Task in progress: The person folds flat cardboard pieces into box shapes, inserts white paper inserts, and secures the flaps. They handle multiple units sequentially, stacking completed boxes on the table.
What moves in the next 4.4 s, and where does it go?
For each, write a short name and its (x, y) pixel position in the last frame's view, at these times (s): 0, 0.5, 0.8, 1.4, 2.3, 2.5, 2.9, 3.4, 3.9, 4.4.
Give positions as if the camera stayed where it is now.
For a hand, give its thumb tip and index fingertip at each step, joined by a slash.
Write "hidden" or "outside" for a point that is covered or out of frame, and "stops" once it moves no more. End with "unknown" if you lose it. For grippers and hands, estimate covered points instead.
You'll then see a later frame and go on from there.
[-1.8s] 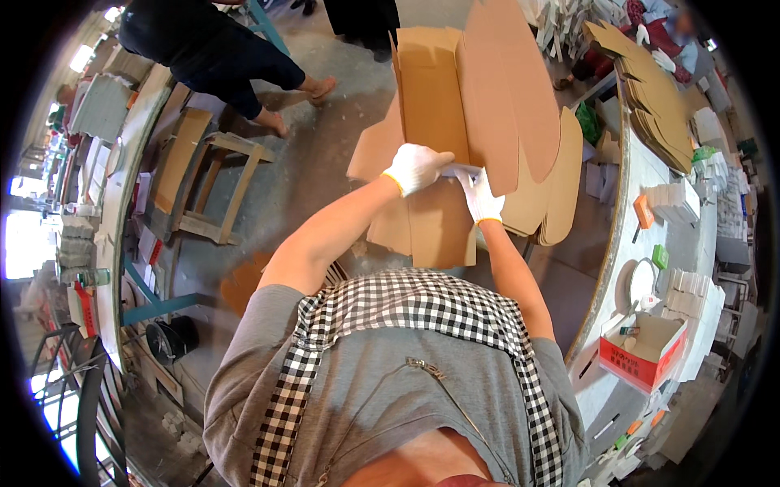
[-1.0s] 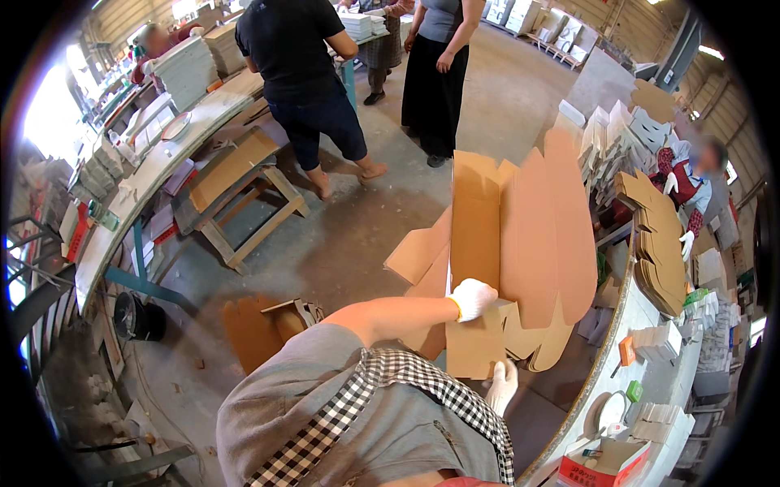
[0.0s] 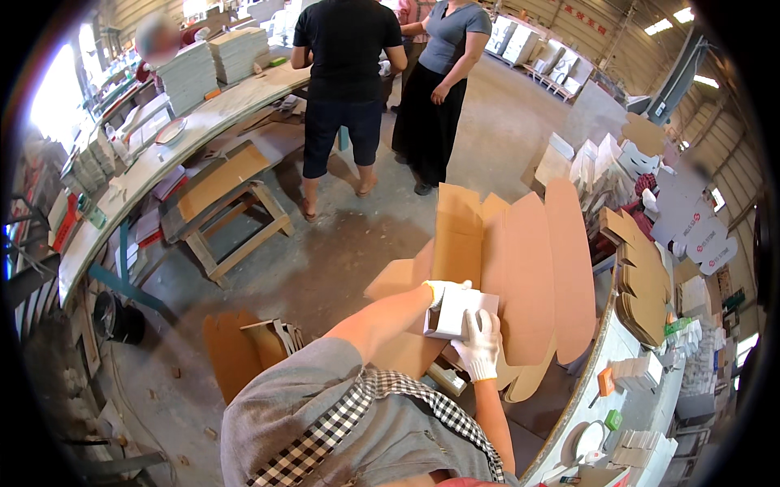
brown and white folding cardboard box: (487, 262) (488, 267) (487, 269) (488, 267) (482, 268) (482, 274) (453, 301) (449, 311) (476, 301) (477, 300)
left hand: (467, 280)/(467, 300) (453, 338)/(450, 330) (447, 337)/(446, 336) (454, 347)/(455, 336) (448, 337)/(443, 334) (454, 341)/(447, 339) (463, 340)/(453, 338) (386, 315)/(388, 296) (423, 298)/(413, 301) (417, 301)/(412, 305)
right hand: (454, 344)/(469, 312) (462, 337)/(466, 328) (470, 361)/(472, 359) (489, 334)/(492, 332) (476, 333)/(485, 331) (475, 327)/(488, 331) (514, 319)/(521, 315) (416, 395)/(411, 373) (413, 360)/(422, 356) (409, 346)/(424, 348)

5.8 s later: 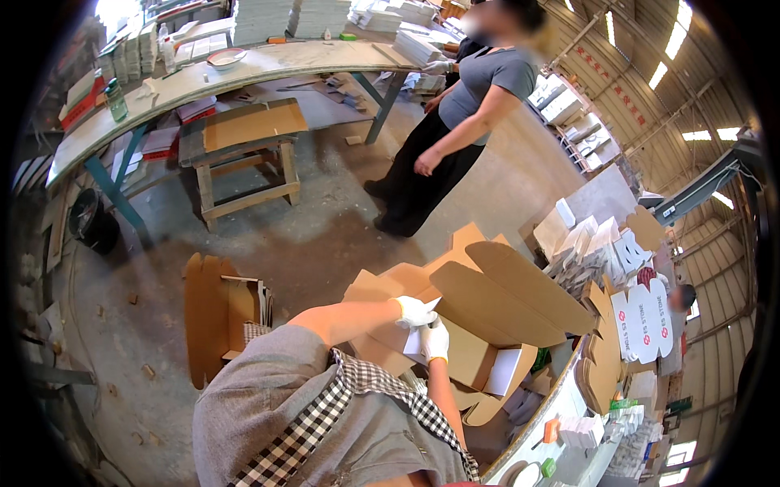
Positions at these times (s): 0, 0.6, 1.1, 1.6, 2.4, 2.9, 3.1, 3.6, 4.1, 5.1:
left hand: (438, 318)/(418, 327) (415, 288)/(403, 296) (386, 285)/(384, 291) (438, 304)/(428, 295) (430, 313)/(419, 293) (427, 312)/(420, 301) (426, 313)/(419, 298) (426, 308)/(420, 289) (427, 304)/(416, 297) (415, 300)/(406, 296)
right hand: (420, 317)/(427, 316) (427, 317)/(429, 326) (422, 315)/(425, 323) (413, 320)/(412, 320) (426, 332)/(417, 332) (409, 319)/(396, 323) (408, 324)/(399, 322) (382, 347)/(402, 334) (388, 349)/(408, 331) (396, 323)/(391, 321)

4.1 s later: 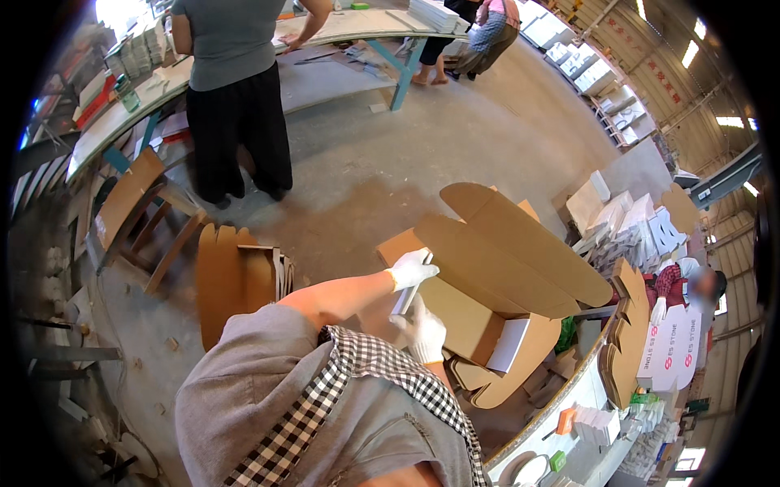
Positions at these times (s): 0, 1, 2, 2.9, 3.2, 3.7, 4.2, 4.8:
brown and white folding cardboard box: (480, 298) (477, 294) (253, 251) (240, 297) (242, 295) (230, 265) stops
brown and white folding cardboard box: (500, 371) (500, 371) (500, 371) (500, 371) (500, 371) (500, 371) (470, 283) (485, 290)
left hand: (435, 270)/(424, 263) (424, 266)/(416, 261) (265, 285)/(270, 285) (259, 348)/(256, 355) (256, 343)/(253, 352) (274, 299)/(273, 307) (398, 263)/(394, 240) (404, 272)/(399, 251)
right hand: (391, 317)/(414, 299) (403, 290)/(400, 288) (405, 302)/(404, 291) (370, 347)/(369, 342) (363, 351)/(362, 344) (394, 337)/(395, 334) (406, 348)/(416, 349) (427, 337)/(425, 330)

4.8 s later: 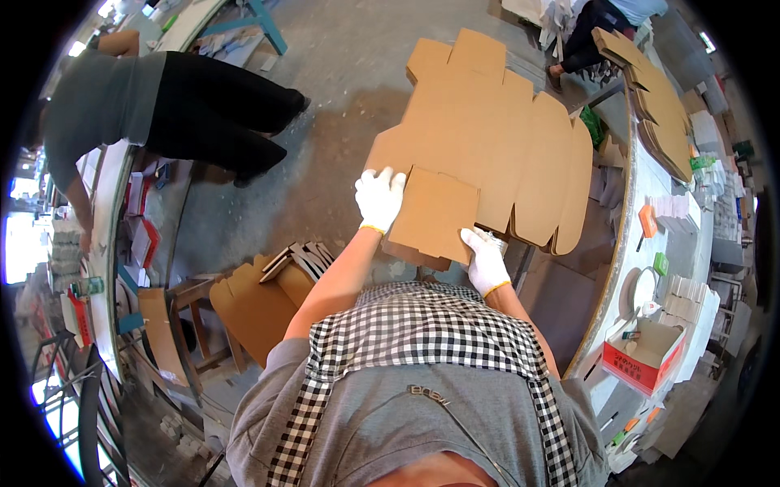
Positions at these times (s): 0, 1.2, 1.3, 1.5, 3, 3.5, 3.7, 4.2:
brown and white folding cardboard box: (487, 146) (507, 157) (485, 145) (490, 145) (488, 137) (495, 142) (496, 140) (496, 132)
left hand: (401, 182)/(382, 167) (426, 195)/(413, 192) (429, 206)/(419, 185) (428, 209)/(419, 170) (441, 183)/(440, 182) (452, 192)/(451, 189) (443, 200)/(445, 177) (442, 221)/(465, 183)
right hand: (468, 228)/(462, 221) (491, 214)/(507, 204) (488, 215)/(497, 210) (484, 211)/(490, 210) (478, 184)/(501, 176) (496, 188)/(499, 182) stops

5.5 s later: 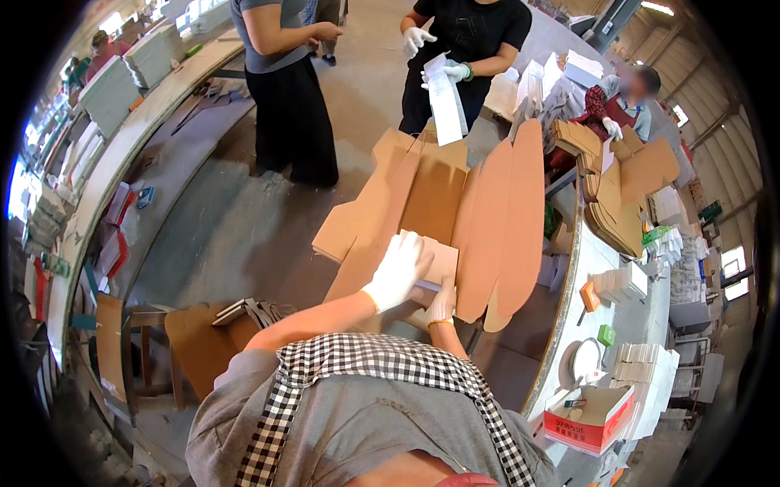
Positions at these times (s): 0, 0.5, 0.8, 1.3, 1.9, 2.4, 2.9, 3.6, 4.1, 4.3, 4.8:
brown and white folding cardboard box: (453, 219) (453, 224) (449, 218) (451, 223) (440, 217) (446, 233) (449, 239) (431, 256) (428, 252) (430, 252) (435, 212)
left hand: (419, 282)/(430, 253) (418, 291)/(416, 282) (415, 289)/(417, 281) (411, 294)/(413, 283) (429, 280)/(419, 269) (395, 253)/(393, 255) (407, 263)/(403, 263) (373, 238)/(370, 233) (343, 229)/(370, 236) (349, 226)/(376, 232) (396, 238)/(408, 243)
right hand: (446, 268)/(434, 270) (431, 289)/(434, 287) (422, 274)/(433, 257) (423, 285)/(426, 278) (439, 300)/(442, 299) (467, 309)/(459, 289) (410, 276)/(418, 257) (405, 262)/(410, 253) (388, 334)/(386, 327) (422, 348)/(421, 345) (513, 340)/(511, 336)

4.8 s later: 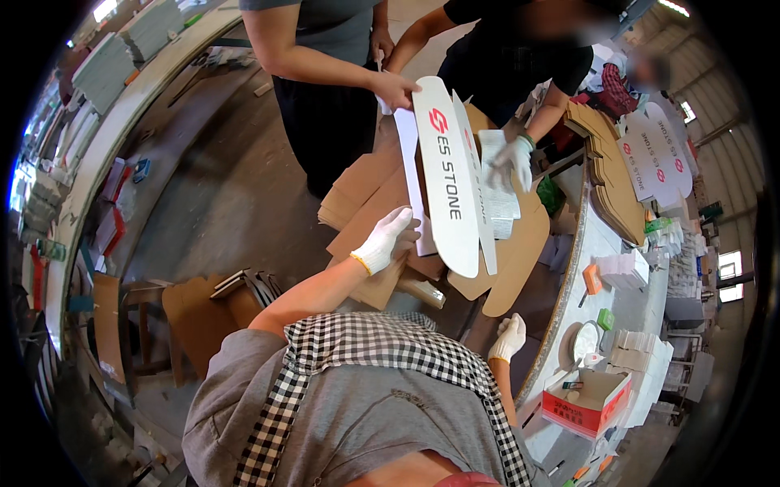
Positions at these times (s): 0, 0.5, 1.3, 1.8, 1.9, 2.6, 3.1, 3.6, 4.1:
brown and white folding cardboard box: (445, 183) (438, 169) (455, 182) (448, 191) (454, 195) (437, 208) (427, 199) (408, 204) (412, 160)
left hand: (405, 207)/(415, 213) (400, 206)/(403, 201) (414, 221)/(395, 200) (392, 229)/(386, 211) (392, 226)/(386, 205) (377, 209)/(370, 202) (365, 200)/(358, 196) (339, 207)/(343, 207) (345, 217)/(347, 216)
right hand: (515, 317)/(513, 313) (504, 276)/(512, 267) (480, 262)/(476, 253) (493, 269)/(486, 261) (488, 270)/(480, 261) (466, 265)/(453, 255) (450, 251)/(442, 240) (434, 253)/(429, 242) (478, 274)/(472, 266)

